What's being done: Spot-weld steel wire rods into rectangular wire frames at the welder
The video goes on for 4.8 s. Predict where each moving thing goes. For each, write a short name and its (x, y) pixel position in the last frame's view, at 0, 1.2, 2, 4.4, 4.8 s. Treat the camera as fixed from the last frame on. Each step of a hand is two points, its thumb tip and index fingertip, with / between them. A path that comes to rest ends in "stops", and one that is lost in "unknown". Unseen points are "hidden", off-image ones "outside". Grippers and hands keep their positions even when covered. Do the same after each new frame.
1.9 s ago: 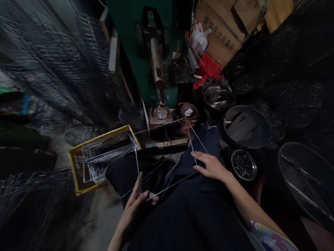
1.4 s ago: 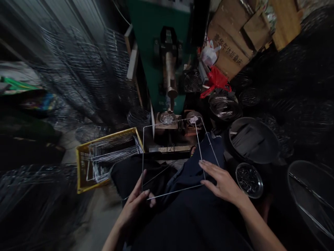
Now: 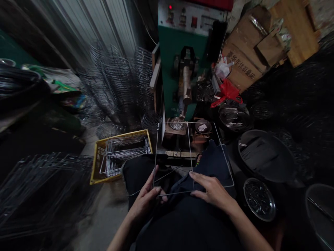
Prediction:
rectangular wire frame: (192, 158) (188, 150) (182, 109) (205, 139) (191, 142)
straight steel rod: (190, 155) (189, 149) (182, 106) (211, 147) (191, 150)
left hand: (160, 186)/(156, 169) (158, 181)/(154, 166) (162, 127)/(157, 116) (190, 142)/(187, 143) (178, 149)/(183, 144)
right hand: (194, 194)/(189, 174) (195, 185)/(188, 168) (189, 127)/(190, 117) (254, 189)/(251, 185) (258, 190)/(257, 190)

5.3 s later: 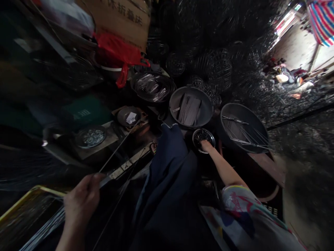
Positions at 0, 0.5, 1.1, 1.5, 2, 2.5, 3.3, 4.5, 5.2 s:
rectangular wire frame: (120, 160) (111, 156) (95, 147) (72, 165) (39, 176) (35, 170) (34, 160) (42, 150) (64, 161)
straight steel rod: (129, 174) (115, 164) (94, 170) (77, 175) (41, 190) (41, 186) (38, 177) (44, 165) (64, 163)
small metal pin: hidden hidden (168, 153) (130, 158) (63, 169) (40, 166) (38, 157) (40, 144) (64, 161)
left hand: (100, 178)/(106, 175) (85, 180)/(92, 178) (68, 163)/(73, 164) (42, 202)/(58, 200) (8, 233)/(26, 225) (13, 223)/(34, 217) (11, 213)/(27, 208) (11, 192)/(30, 189) (29, 203)/(40, 204)
right hand: (199, 146)/(200, 144) (199, 138)/(196, 136) (168, 155)/(170, 154) (134, 157)/(139, 158) (63, 169)/(73, 170) (33, 170)/(55, 166) (33, 159)/(52, 157) (37, 146)/(58, 145) (114, 174)/(121, 173)

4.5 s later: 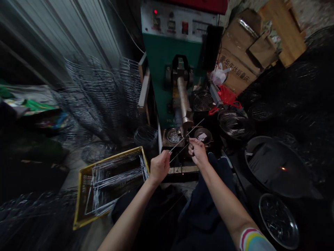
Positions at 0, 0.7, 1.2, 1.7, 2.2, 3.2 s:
rectangular wire frame: (186, 141) (190, 152) (63, 194) hidden hidden hidden
straight steel rod: (182, 149) (189, 154) (75, 203) hidden hidden hidden
small metal pin: (188, 138) (190, 152) hidden hidden hidden hidden
rectangular wire frame: (163, 219) (163, 219) (163, 219) (163, 219) (162, 226) (202, 170)
left hand: (170, 154)/(171, 157) (170, 165)/(169, 168) (48, 212)/(65, 204) unknown
right hand: (189, 139)/(191, 142) (198, 180)/(199, 182) (196, 196)/(194, 193) (194, 195)/(194, 192) (202, 191)/(199, 187) (248, 164)/(252, 167)

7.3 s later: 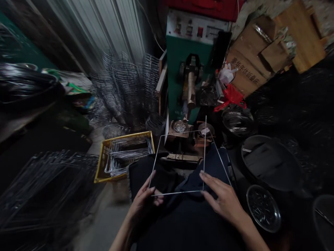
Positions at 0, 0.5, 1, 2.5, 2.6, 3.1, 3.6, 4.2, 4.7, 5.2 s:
rectangular wire frame: (190, 162) (193, 163) (198, 165) (189, 160) (189, 159) (187, 156) (188, 155) (190, 153) (188, 126) (182, 107)
straight steel rod: (205, 152) (189, 156) (181, 157) (188, 159) (188, 158) (188, 154) (188, 153) (189, 152) (188, 126) (183, 106)
left hand: (155, 189)/(153, 174) (161, 187)/(157, 171) (166, 186)/(163, 171) (156, 187)/(153, 171) (155, 187)/(151, 171) (157, 183)/(152, 168) (156, 183)/(152, 168) (159, 182)/(154, 166) (165, 149)/(160, 136) (164, 122)/(159, 114)
right hand: (206, 192)/(200, 176) (192, 192)/(186, 177) (185, 193)/(178, 177) (192, 195)/(186, 179) (192, 195)/(185, 179) (192, 193)/(185, 176) (193, 191)/(186, 176) (195, 189)/(188, 174) (193, 151)/(190, 139) (189, 124)/(190, 114)

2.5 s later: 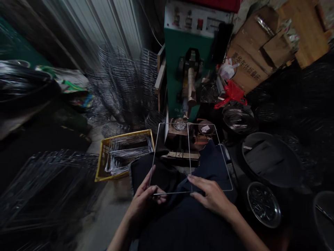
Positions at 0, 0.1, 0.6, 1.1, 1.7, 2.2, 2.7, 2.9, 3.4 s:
rectangular wire frame: (190, 158) (190, 158) (188, 154) (189, 153) (191, 151) (189, 124) (183, 103) stops
straight steel rod: (189, 157) (189, 156) (189, 152) (189, 151) (190, 150) (189, 124) (183, 103) stops
left hand: (157, 185)/(153, 169) (156, 186)/(152, 169) (158, 183)/(153, 167) (157, 182)/(153, 167) (160, 181)/(155, 165) (165, 147)/(160, 135) (164, 120)/(159, 112) stops
right hand: (194, 194)/(187, 178) (193, 194)/(186, 177) (194, 191)/(187, 175) (195, 189)/(187, 174) (197, 187)/(189, 172) (194, 149)/(191, 137) (189, 122)/(191, 112) (191, 119)/(191, 111) (196, 116)/(199, 109)

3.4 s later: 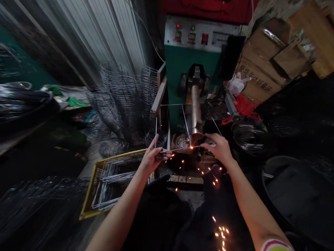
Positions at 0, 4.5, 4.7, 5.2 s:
rectangular wire frame: (187, 126) (185, 161) (187, 160) (197, 160)
straight steel rod: (186, 125) (185, 162) (187, 161) (197, 161)
small metal pin: hidden hidden (248, 206) (199, 165)
left hand: (163, 150)/(158, 137) (173, 182)/(173, 191) (174, 182)/(174, 189) (180, 183)/(181, 189)

